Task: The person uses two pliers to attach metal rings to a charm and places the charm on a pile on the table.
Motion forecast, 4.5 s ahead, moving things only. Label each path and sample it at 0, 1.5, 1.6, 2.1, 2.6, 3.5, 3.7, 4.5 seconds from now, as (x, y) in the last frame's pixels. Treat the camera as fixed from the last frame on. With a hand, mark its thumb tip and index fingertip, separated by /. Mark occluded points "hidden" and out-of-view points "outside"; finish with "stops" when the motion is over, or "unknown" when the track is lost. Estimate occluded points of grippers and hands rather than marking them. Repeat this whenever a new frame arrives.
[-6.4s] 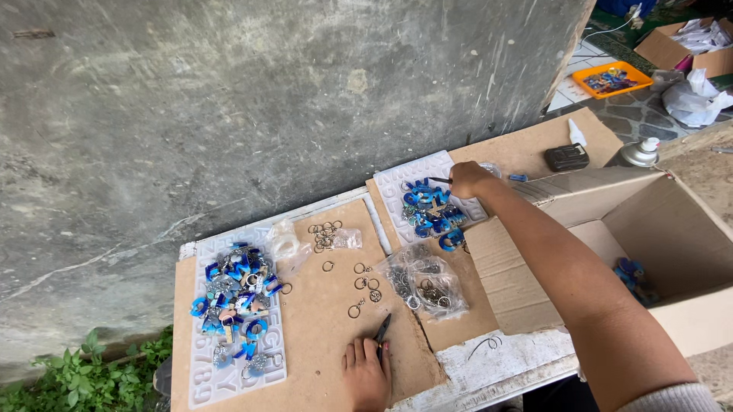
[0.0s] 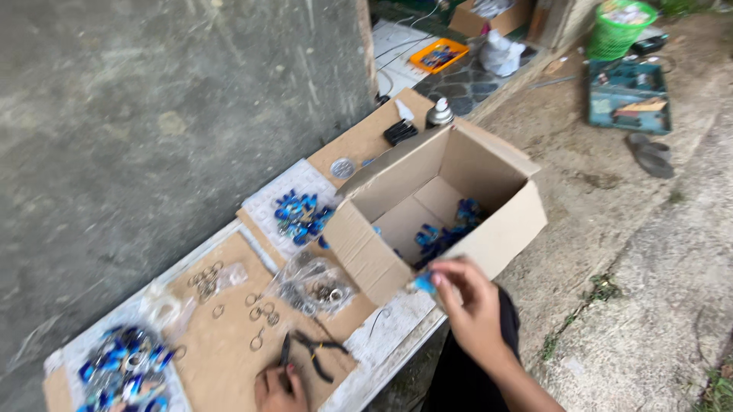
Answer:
black-handled pliers: (284, 362) (272, 365) (271, 364) (273, 363) (270, 371) stops
black-handled pliers: (317, 350) (332, 338) (339, 338) (374, 328) (371, 327) stops
blue resin letter charm: (424, 283) (305, 349) stops
left hand: (289, 366)/(285, 369) (283, 362)/(280, 369) (281, 364)/(280, 370) (271, 362)/(269, 354) (312, 288)/(320, 282) (301, 271)/(311, 271) (308, 288)/(317, 280) (317, 275)/(308, 267)
right hand: (435, 277)/(429, 268) (337, 372)/(338, 335) (344, 373)/(346, 335) (386, 330)/(369, 328) (384, 327)/(369, 325) stops

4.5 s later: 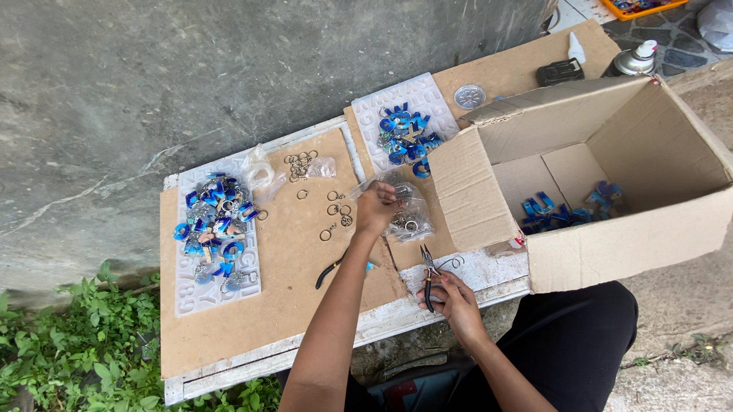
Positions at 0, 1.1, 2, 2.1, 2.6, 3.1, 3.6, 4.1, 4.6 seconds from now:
black-handled pliers: (429, 275) (433, 293) (398, 263) (404, 263) (417, 261) (415, 260) (421, 256) (444, 247) (441, 246)
metal key ring with chain: (396, 199) (394, 292) (376, 262) (379, 262) (396, 271) (397, 273) (396, 265) hidden hidden
left hand: (399, 203)/(394, 192) (393, 286)/(392, 282) (373, 264)/(367, 254) (377, 265)/(369, 254) (402, 274)/(393, 262) (395, 273)/(393, 265) (387, 265)/(388, 258) (385, 210)/(391, 210) (378, 214)/(365, 212)
right hand: (444, 277)/(431, 274) (408, 311)/(419, 302) (384, 270)/(386, 260) (392, 271)/(391, 264) (408, 265)/(405, 265) (405, 265)/(403, 266) (410, 260)/(408, 259) (430, 254)/(429, 248) (428, 254)/(427, 246)

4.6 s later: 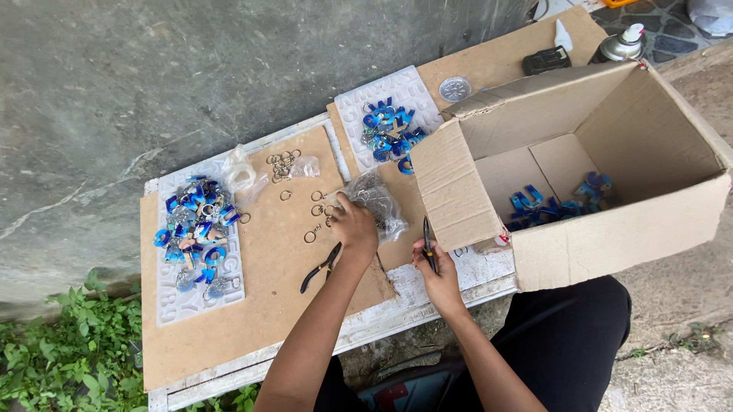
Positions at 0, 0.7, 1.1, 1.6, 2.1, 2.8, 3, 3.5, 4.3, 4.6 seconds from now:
black-handled pliers: (429, 245) (426, 247) (425, 247) (424, 247) (426, 248) (426, 247) (426, 246) (426, 247) (413, 255) (401, 260)
metal key ring with chain: hidden hidden hidden hidden hidden hidden hidden hidden (382, 254) (374, 270)
left hand: (364, 214)/(351, 212) (355, 216)/(353, 214) (358, 221)/(355, 215) (379, 209)/(378, 205) (365, 207)/(368, 205) (376, 218)/(377, 215) (370, 211)/(373, 211) (373, 211)/(376, 212) (376, 253)/(375, 247) (368, 269)/(367, 268)
right hand: (416, 254)/(415, 246) (413, 257)/(412, 248) (413, 258)/(412, 248) (414, 260)/(413, 249) (414, 260)/(413, 248) (414, 259)/(413, 247) (414, 260)/(413, 248) (413, 258)/(412, 247) (396, 266)/(399, 258) (389, 269)/(388, 262)

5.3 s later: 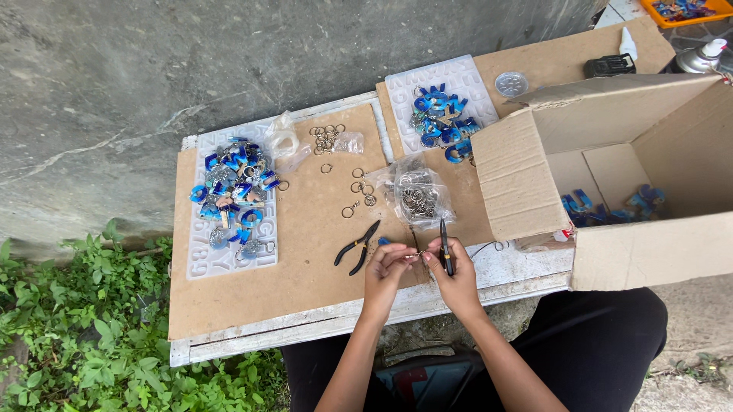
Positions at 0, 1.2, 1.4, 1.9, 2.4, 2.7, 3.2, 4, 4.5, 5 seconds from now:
black-handled pliers: (446, 247) (444, 246) (440, 249) (438, 250) (442, 247) (443, 248) (439, 247) (440, 255) (439, 255) (434, 258)
left hand: (409, 257)/(405, 247) (412, 259)/(415, 249) (412, 260)/(412, 249) (416, 261)/(416, 254) (416, 259)/(417, 253) (420, 259)/(419, 252) (410, 255)/(414, 255) (414, 258)/(419, 257) (418, 260)/(420, 258) (415, 262)/(414, 260)

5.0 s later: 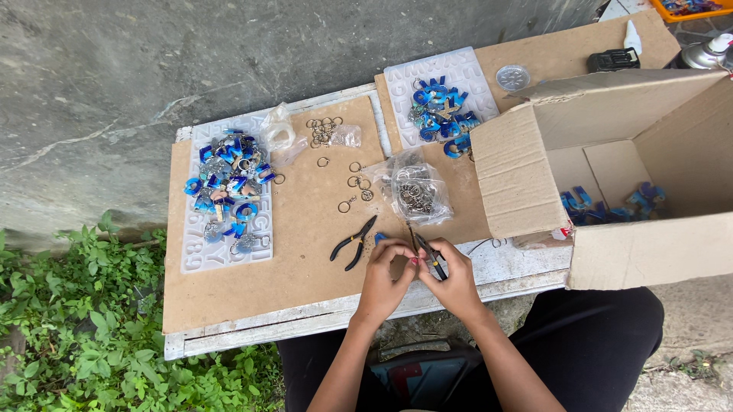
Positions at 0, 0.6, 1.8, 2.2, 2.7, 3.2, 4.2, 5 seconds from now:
black-handled pliers: (355, 241) (355, 241) (355, 241) (355, 241) (355, 241) (355, 236) (334, 245) (412, 239)
black-handled pliers: (431, 255) (431, 240) (414, 259) (417, 259) (418, 259) (422, 255) (421, 254) (455, 244)
metal key ring with chain: (413, 260) (381, 252) (379, 253) (381, 253) (382, 254) (402, 250) (400, 252) hidden
left hand: (411, 259)/(411, 257) (391, 251)/(391, 249) (385, 250)/(387, 248) (389, 252)/(390, 248) (390, 252)/(391, 248) (355, 255)/(346, 253) (337, 255)/(347, 256) (416, 254)/(403, 248)
right hand: (423, 262)/(421, 254) (429, 248)/(417, 242) (411, 265)/(414, 253) (414, 263)/(416, 254) (415, 262)/(417, 253) (421, 259)/(424, 252) (419, 256)/(423, 250) (451, 244)/(445, 249)

